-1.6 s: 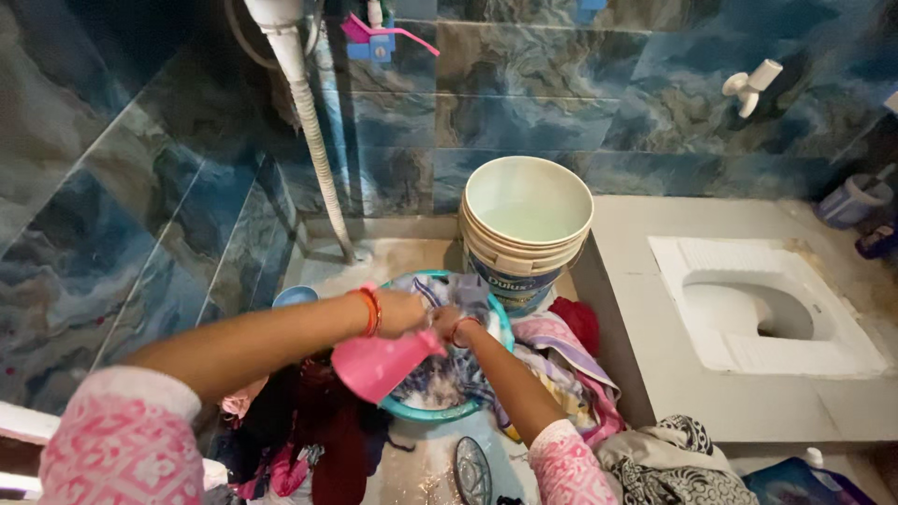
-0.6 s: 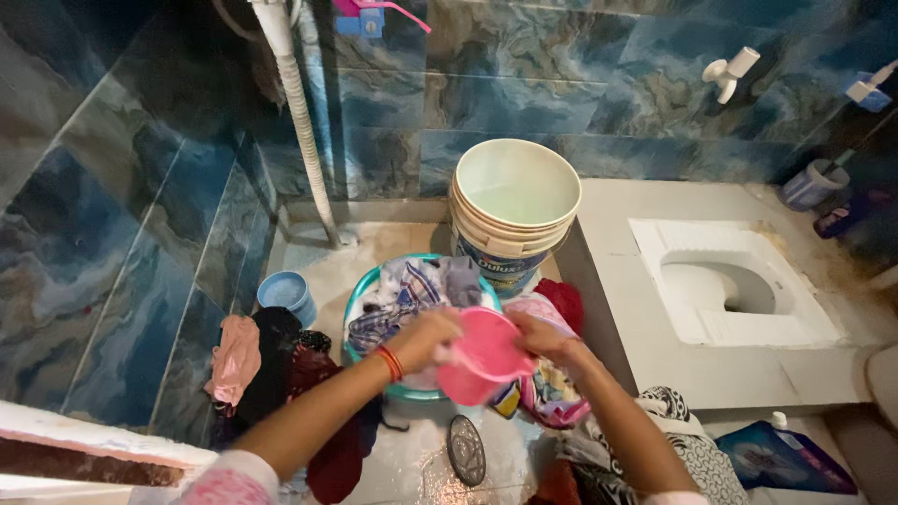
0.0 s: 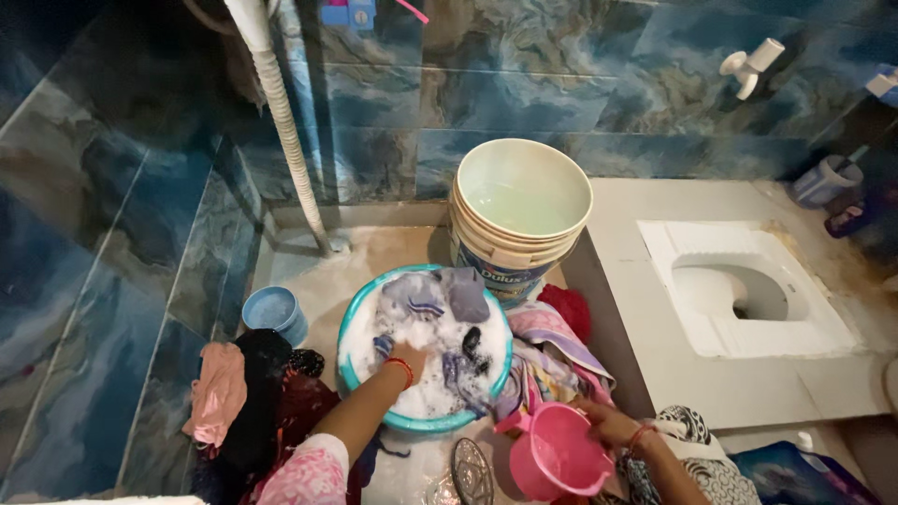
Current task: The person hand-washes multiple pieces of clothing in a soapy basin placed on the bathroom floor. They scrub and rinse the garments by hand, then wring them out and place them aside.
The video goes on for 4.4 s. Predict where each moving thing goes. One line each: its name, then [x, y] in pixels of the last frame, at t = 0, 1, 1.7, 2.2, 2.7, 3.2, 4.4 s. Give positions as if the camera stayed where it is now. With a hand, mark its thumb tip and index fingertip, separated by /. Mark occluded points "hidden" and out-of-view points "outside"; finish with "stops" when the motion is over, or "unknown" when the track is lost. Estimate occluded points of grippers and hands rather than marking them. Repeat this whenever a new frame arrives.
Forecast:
pink plastic mug: [560, 452] [538, 465] stops
blue and white patterned garment: [421, 337] [436, 322] [430, 350] [427, 347] [424, 358] stops
dark purple garment: hidden hidden hidden hidden hidden [566, 356] [555, 339]
pink and white striped cloth: [553, 359] [553, 359] [553, 359] [553, 359] [551, 364] [532, 364] [559, 384]
left hand: [416, 363]/[424, 357] [428, 297]/[419, 268] [425, 348]/[429, 342] [417, 349]/[416, 334] [387, 357]/[386, 344] [381, 358]/[381, 347] [387, 363]/[385, 354]
right hand: [587, 437]/[560, 406] [446, 367]/[460, 320] [452, 364]/[453, 337] [455, 366]/[444, 343] [563, 367]/[582, 353] [494, 395]/[515, 352] [580, 313]/[576, 313]

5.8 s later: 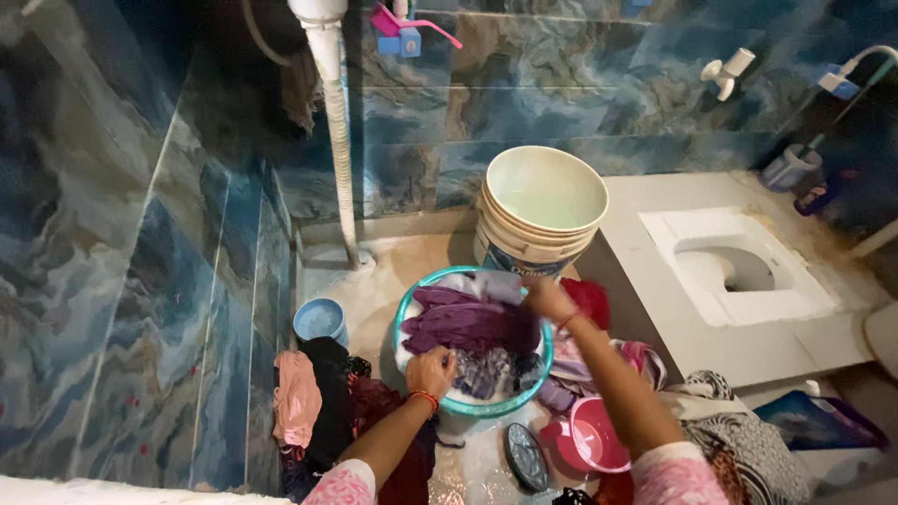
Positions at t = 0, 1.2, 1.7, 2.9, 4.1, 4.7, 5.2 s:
blue and white patterned garment: [480, 373] [480, 373] [480, 373] [480, 373] [471, 353] [467, 353] [476, 363]
dark purple garment: [470, 324] [490, 319] [440, 311] [438, 322] [437, 310] stops
grey garment: [498, 286] [498, 286] [498, 286] [498, 286] [498, 286] [498, 286] [484, 299]
left hand: [455, 353]/[447, 359] [451, 360]/[444, 363] [454, 362]/[447, 364] [455, 356]/[447, 360] [443, 348]/[438, 353] [437, 346]/[434, 350] [456, 394]/[463, 373]
right hand: [530, 290]/[521, 281] [456, 353]/[453, 325] [436, 286]/[430, 274] [441, 333]/[441, 308] [479, 356]/[462, 312] [497, 365]/[479, 330] [478, 312]/[476, 294]

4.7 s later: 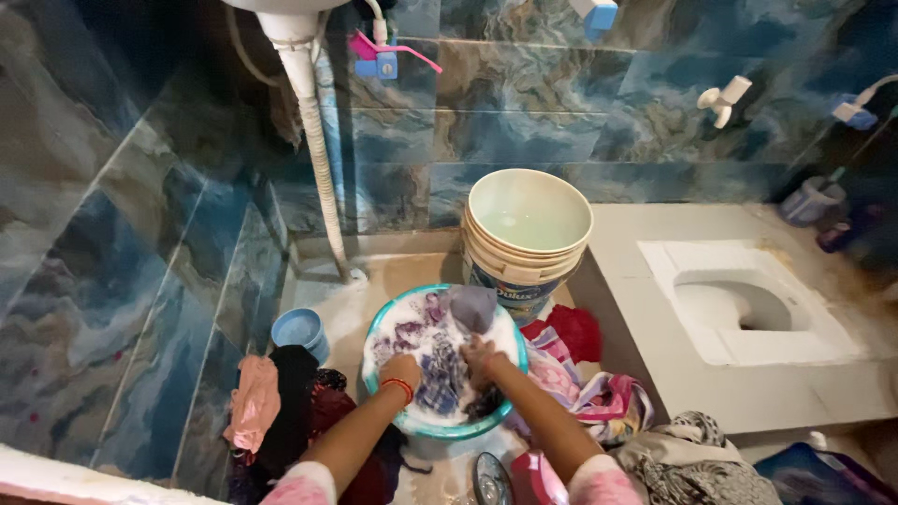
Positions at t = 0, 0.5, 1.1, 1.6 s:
blue and white patterned garment: [441, 373] [446, 383] [441, 368] [461, 355]
left hand: [415, 364]/[413, 368] [427, 415]/[437, 393] [455, 440]/[462, 401] [485, 431]/[482, 396]
right hand: [475, 388]/[462, 351] [459, 332]/[461, 314] [515, 334]/[512, 306] [591, 391]/[587, 403]

